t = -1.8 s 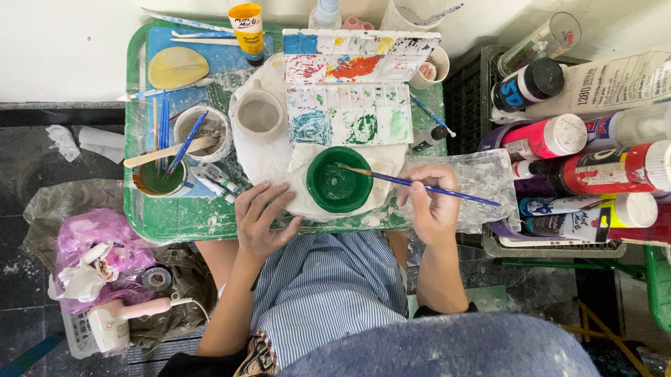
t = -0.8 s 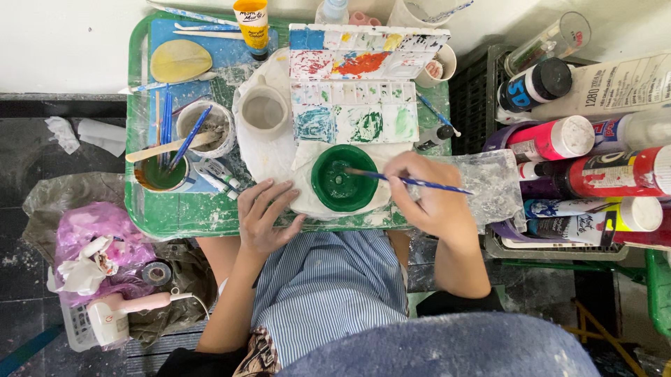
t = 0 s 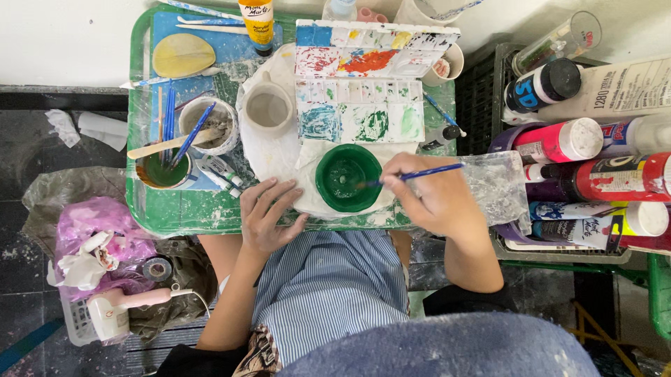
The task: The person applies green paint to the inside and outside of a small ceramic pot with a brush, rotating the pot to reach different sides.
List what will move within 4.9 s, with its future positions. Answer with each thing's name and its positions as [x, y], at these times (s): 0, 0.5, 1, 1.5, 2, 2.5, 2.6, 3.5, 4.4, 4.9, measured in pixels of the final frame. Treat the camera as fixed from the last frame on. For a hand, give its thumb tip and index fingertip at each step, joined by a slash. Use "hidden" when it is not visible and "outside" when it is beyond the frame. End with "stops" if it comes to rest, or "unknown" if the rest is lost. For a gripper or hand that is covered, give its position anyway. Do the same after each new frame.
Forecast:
long blue-handled paintbrush: [411, 176] [389, 183] [415, 159] [392, 204] [393, 146] [414, 167] [408, 171] [400, 170] [406, 170] [399, 161]
right hand: [386, 178]/[388, 176] [374, 186]/[379, 180] [388, 161]/[391, 160] [366, 203]/[369, 200] [374, 152]/[374, 155] [386, 160]/[391, 163] [386, 168]/[390, 166] [384, 170]/[386, 170] [388, 173]/[388, 178] [380, 169]/[386, 175]

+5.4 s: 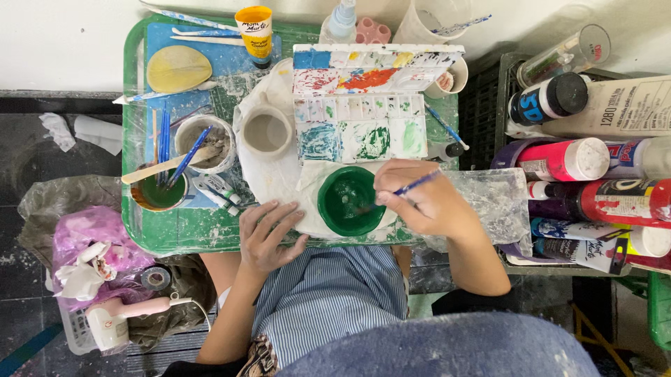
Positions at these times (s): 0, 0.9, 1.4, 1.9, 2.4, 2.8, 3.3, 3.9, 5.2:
long blue-handled paintbrush: [399, 192] [393, 197] [394, 178] [392, 176] [390, 190] [390, 185] [391, 190] [396, 202] [401, 214]
right hand: [381, 198]/[388, 198] [371, 199]/[376, 196] [371, 187]/[379, 191] [371, 183]/[374, 186] [361, 192]/[369, 190] [367, 190]/[370, 188] [372, 194]/[372, 194] [379, 201]/[381, 199] [375, 209]/[383, 204]

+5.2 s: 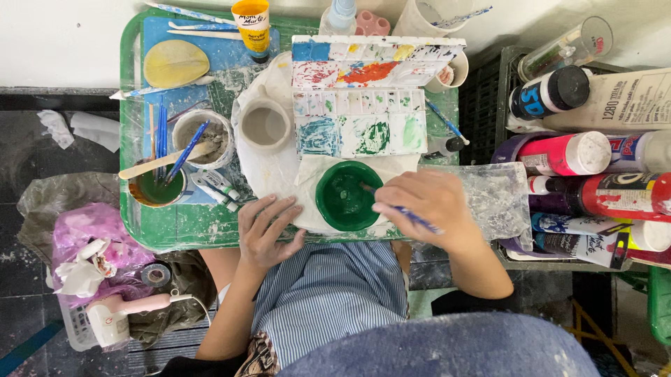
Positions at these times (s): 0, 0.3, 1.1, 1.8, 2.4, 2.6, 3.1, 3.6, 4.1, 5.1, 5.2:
small green ceramic pot: [349, 196] [349, 196] [349, 196] [349, 196] [349, 196] [349, 196] [349, 196] [349, 194] [352, 196] [314, 197] [316, 196]
long blue-handled paintbrush: [401, 209] [389, 191] [432, 175] [443, 200] [473, 187] [459, 194] [439, 189] [411, 199] [409, 197] [405, 191] [406, 191]
left hand: [304, 227]/[298, 209] [303, 227]/[298, 209] [304, 227]/[298, 210] [303, 226]/[297, 209] [305, 229]/[297, 208] [301, 227]/[294, 207] [328, 229]/[298, 189] [355, 220]/[310, 174] [366, 219]/[319, 174] [310, 235]/[293, 176] [309, 231]/[291, 171]
right hand: [375, 205]/[383, 200] [368, 198]/[370, 200] [401, 176]/[401, 181] [413, 185]/[415, 186] [472, 188]/[475, 180] [467, 200]/[464, 189] [433, 206]/[425, 195] [395, 210]/[399, 200] [392, 208]/[397, 201] [385, 206]/[390, 200] [386, 206]/[391, 199]

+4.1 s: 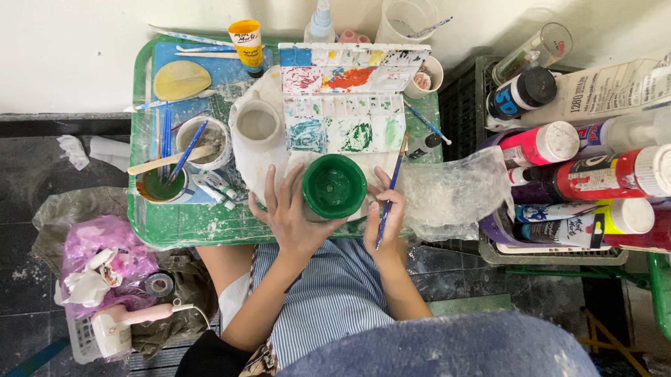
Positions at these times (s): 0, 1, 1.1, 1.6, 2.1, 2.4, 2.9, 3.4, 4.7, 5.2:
small green ceramic pot: [334, 187] [297, 186] [298, 183] [322, 182] [326, 186] [317, 185] [312, 181] [292, 178] [307, 174] [313, 168]
long blue-handled paintbrush: [391, 191] [387, 186] [388, 186] [390, 184] [389, 184] [388, 184] [386, 183] [396, 185] [420, 176] [448, 168]
left hand: [352, 212]/[305, 172] [297, 225]/[280, 171] [295, 221]/[278, 165] [310, 218]/[306, 150] [307, 221]/[318, 159] [298, 216]/[309, 179] [291, 205]/[303, 181] [260, 194]/[286, 178] [310, 205]/[283, 163] [305, 189]/[295, 165]
right hand: [375, 202]/[380, 195] [369, 201]/[373, 195] [371, 202]/[374, 194] [372, 197]/[377, 190] [370, 198]/[376, 192] [370, 197]/[375, 191] [367, 194]/[372, 189] [370, 186]/[381, 183] [401, 183]/[404, 177] [447, 167]/[444, 159]

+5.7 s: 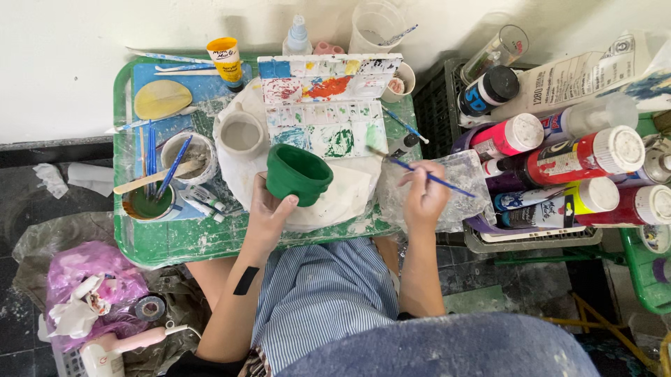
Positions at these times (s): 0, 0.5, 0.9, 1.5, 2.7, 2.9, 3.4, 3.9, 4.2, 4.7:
long blue-handled paintbrush: [421, 172] [421, 170] [411, 170] [373, 227] [378, 204] [377, 201] [371, 222] [390, 229] [367, 220] [374, 225]
left hand: [294, 197]/[283, 175] [295, 198]/[284, 176] [296, 200]/[284, 177] [293, 196]/[282, 177] [284, 192]/[280, 178] [280, 191]/[277, 177] [286, 193]/[280, 179] [285, 190]/[281, 177] stops
right hand: [421, 170]/[416, 168] [425, 163]/[417, 163] [423, 174]/[418, 171] [372, 231]/[377, 219] [388, 198]/[389, 193] [388, 196]/[387, 191] [371, 225]/[367, 217] [388, 234]/[388, 225] [368, 223]/[368, 214] [374, 227]/[372, 218]

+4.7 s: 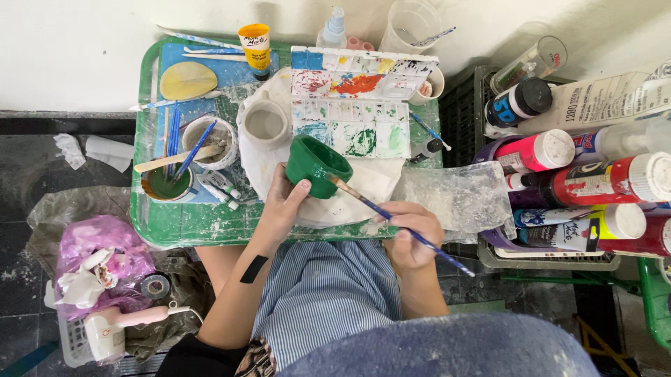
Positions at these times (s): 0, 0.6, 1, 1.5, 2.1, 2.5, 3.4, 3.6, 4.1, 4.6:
small green ceramic pot: [318, 167] [321, 168] [324, 167] [328, 171] [327, 169] [326, 169] [325, 170] [322, 168] [308, 163] [302, 162]
long blue-handled paintbrush: [401, 225] [395, 223] [413, 235] [402, 241] [421, 253] [403, 231] [429, 231] [442, 227] [394, 201] [378, 205]
left hand: [306, 181]/[305, 168] [313, 186]/[307, 169] [321, 192]/[307, 166] [331, 200]/[309, 165] [327, 194]/[309, 165] [325, 193]/[309, 168] [323, 195]/[308, 164] [316, 188]/[305, 165] [290, 173]/[297, 154] [274, 168]/[299, 156]
right hand: [400, 227]/[398, 218] [393, 224]/[391, 214] [404, 227]/[402, 220] [391, 231]/[389, 224] [408, 241]/[406, 236] [402, 232]/[399, 222] [423, 225]/[417, 217] [441, 223]/[433, 217] [401, 200]/[397, 196] [384, 208]/[381, 202]

